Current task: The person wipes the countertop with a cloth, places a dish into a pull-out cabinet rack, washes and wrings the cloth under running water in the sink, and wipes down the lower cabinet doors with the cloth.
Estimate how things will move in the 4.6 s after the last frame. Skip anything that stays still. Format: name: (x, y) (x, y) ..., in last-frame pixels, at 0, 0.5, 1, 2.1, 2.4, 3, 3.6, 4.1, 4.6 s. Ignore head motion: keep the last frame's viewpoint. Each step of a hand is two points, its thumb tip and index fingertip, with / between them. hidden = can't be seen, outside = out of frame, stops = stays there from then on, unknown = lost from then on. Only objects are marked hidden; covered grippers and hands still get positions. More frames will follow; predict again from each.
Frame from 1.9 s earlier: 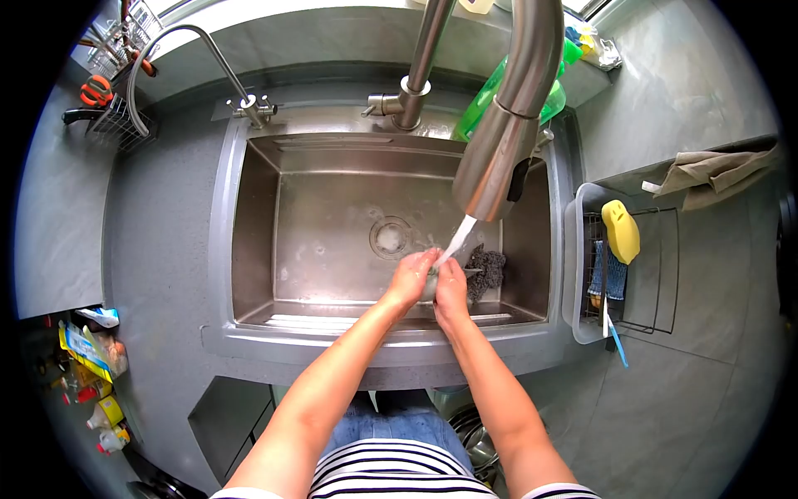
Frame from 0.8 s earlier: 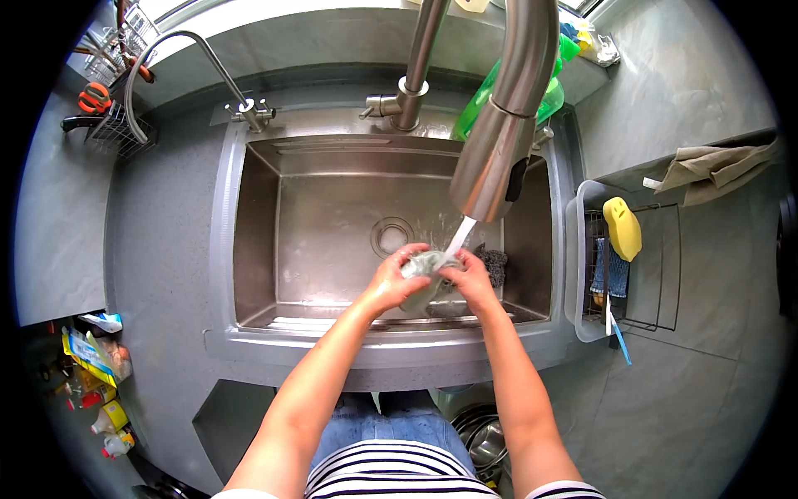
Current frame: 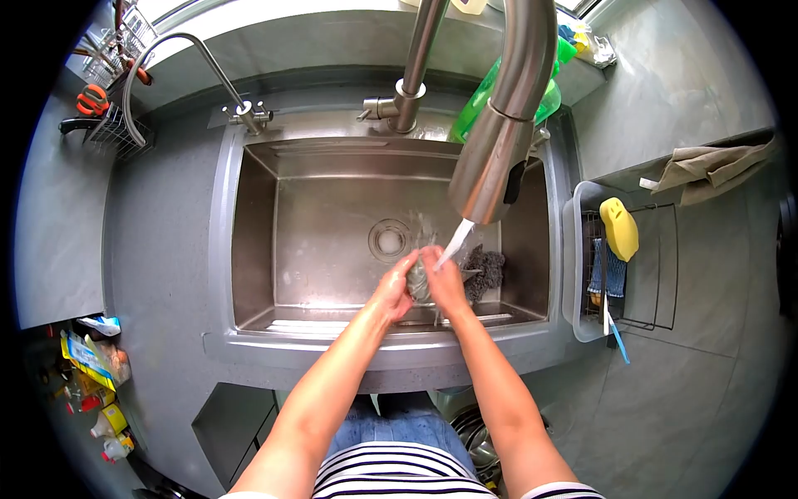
pale green cloth: (420, 282) (420, 278) (419, 285) (423, 276) (405, 286) (418, 270) (412, 256) (422, 274) (424, 282)
left hand: (412, 250)/(425, 256) (411, 247)/(422, 251) (419, 254)/(433, 261) (431, 259)/(432, 259) (394, 243)/(423, 255) (414, 253)/(414, 248) (410, 249)/(412, 261) (409, 242)/(432, 256) (416, 253)/(433, 260)
right hand: (421, 256)/(427, 258) (432, 252)/(434, 253) (395, 308)/(406, 301) (435, 262)/(425, 262) (398, 291)/(404, 271) (442, 251)/(435, 254) (395, 279)/(406, 283) (436, 259)/(439, 257) (429, 250)/(420, 254)

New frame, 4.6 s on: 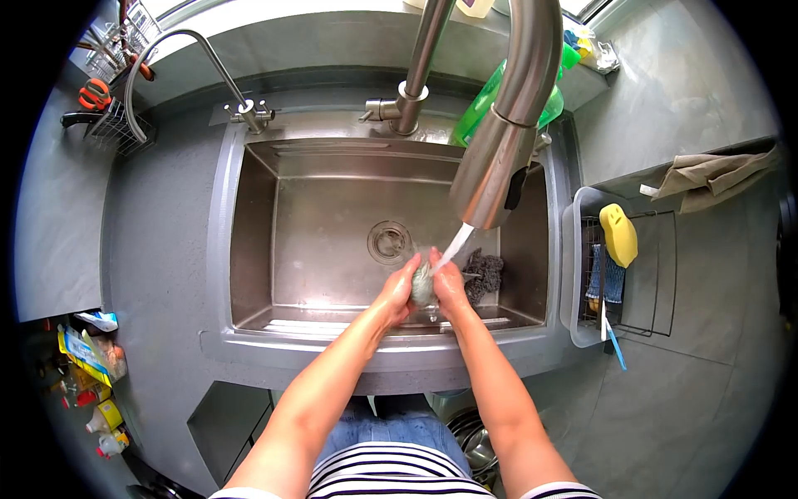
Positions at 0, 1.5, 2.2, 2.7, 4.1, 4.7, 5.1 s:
pale green cloth: (423, 284) (425, 273) (411, 295) (434, 282) (380, 254) (421, 264) (412, 271)
left hand: (415, 255)/(432, 263) (417, 254)/(428, 252) (403, 249)/(434, 269) (428, 260)/(436, 263) (369, 254)/(356, 233) (399, 262)/(406, 263) (408, 269)/(419, 260)
right hand: (428, 253)/(419, 257) (405, 286)/(412, 284) (406, 287)/(411, 274) (450, 249)/(443, 246) (392, 251)/(397, 245) (447, 267)/(449, 270) (427, 286)/(438, 265)

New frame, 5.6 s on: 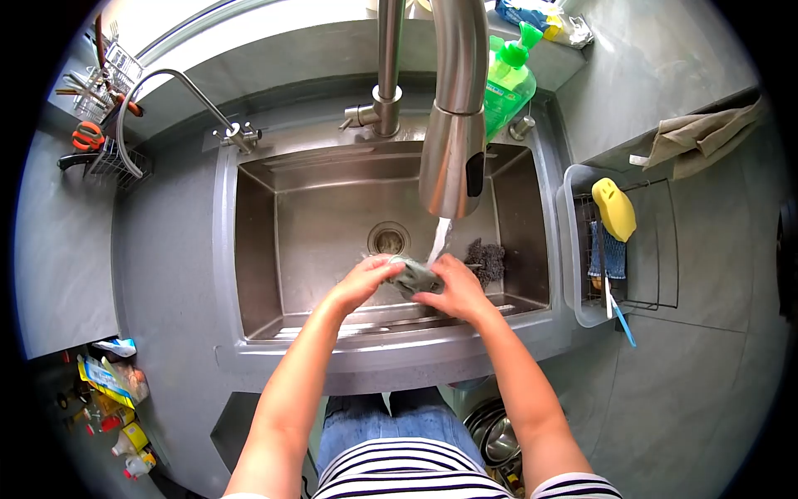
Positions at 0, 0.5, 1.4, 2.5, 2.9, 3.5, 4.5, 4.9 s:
pale green cloth: (414, 277) (415, 284) (418, 272) (427, 279) (420, 268) (423, 272) (310, 241) (287, 223)
left hand: (402, 268)/(408, 268) (412, 252)/(426, 255) (413, 243)/(427, 250) (423, 251)/(430, 260) (409, 251)/(418, 257) (410, 243)/(434, 252) (311, 233)/(306, 223) (276, 213)/(282, 204)
right hand: (424, 297)/(431, 274) (397, 305)/(406, 304) (415, 273)/(422, 265) (430, 246)/(425, 251) (426, 267)/(433, 256) (429, 252)/(434, 246) (335, 192)/(331, 180) (347, 140)/(349, 126)

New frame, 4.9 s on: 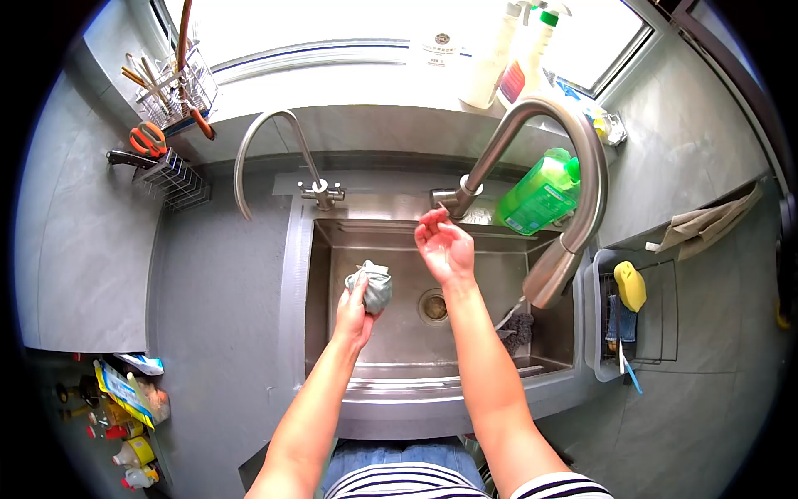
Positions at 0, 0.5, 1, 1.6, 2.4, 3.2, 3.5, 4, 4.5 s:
pale green cloth: (372, 286) (397, 299) (406, 307) (396, 318) (402, 323) (388, 338) (395, 319) (409, 323) (465, 360)
left hand: (365, 276)/(366, 267) (411, 325)/(396, 280) (401, 321)/(400, 290) (394, 314)/(393, 285) (406, 332)/(402, 329) (412, 345)/(397, 340) (403, 326)/(400, 331) (400, 332)/(405, 312) (467, 390)/(457, 343)
right hand: (441, 224)/(444, 212) (398, 295)/(398, 300) (411, 317)/(410, 293) (414, 329)/(404, 307) (408, 316)/(406, 308) (402, 327)/(389, 315) (398, 312)/(399, 308) (404, 335)/(406, 334) (457, 362)/(466, 334)

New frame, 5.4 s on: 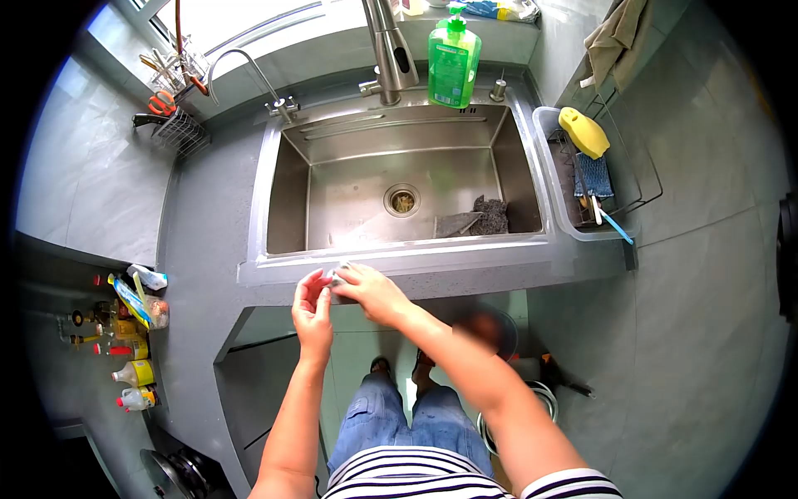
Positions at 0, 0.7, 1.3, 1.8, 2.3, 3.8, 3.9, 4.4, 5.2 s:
pale green cloth: (332, 278) (283, 285) (317, 384) (323, 402) (359, 399) (357, 347) (356, 310) (359, 169) (508, 349)
left hand: (327, 289)/(321, 272) (270, 361)/(269, 351) (310, 384)/(311, 378) (312, 403)/(317, 392) (331, 389)/(337, 391) (376, 367)/(380, 363) (372, 281)/(371, 268) (356, 157)/(360, 143) (493, 352)/(512, 331)
right hand: (360, 298)/(340, 288) (295, 294)/(279, 277) (319, 386)/(320, 368) (343, 404)/(347, 404) (397, 395)/(403, 398) (383, 319)/(368, 294) (375, 244)/(375, 238) (349, 188)/(355, 188) (523, 344)/(523, 335)

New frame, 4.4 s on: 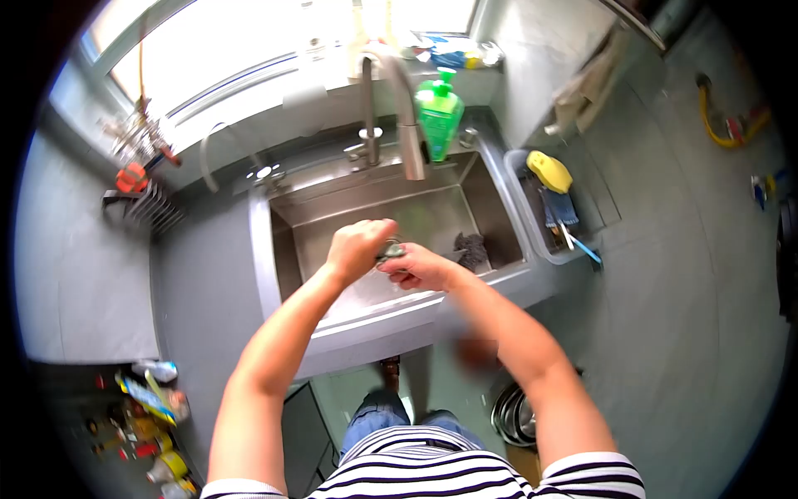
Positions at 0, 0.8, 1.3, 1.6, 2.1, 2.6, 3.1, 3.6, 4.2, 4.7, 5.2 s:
pale green cloth: (389, 252) (512, 358) (542, 285) (552, 288) (530, 291) (513, 289) (517, 287) (506, 285) (495, 301) (455, 306) (441, 306)
left hand: (384, 242)/(388, 229) (502, 364)/(513, 344) (494, 327)/(504, 318) (497, 321)/(506, 313) (479, 322)/(487, 315) (473, 329)/(478, 322) (462, 332)/(467, 330) (461, 324)/(466, 315) (458, 328)/(464, 320) (424, 329)/(430, 326) (411, 330)/(414, 326)
right hand: (383, 270)/(385, 267) (523, 351)/(520, 343) (532, 285)/(548, 281) (539, 283)/(555, 280) (521, 287)/(533, 282) (507, 292)/(520, 283) (509, 289)/(523, 282) (504, 283)/(506, 280) (479, 305)/(497, 298) (448, 312)/(456, 306) (438, 315)/(438, 306)

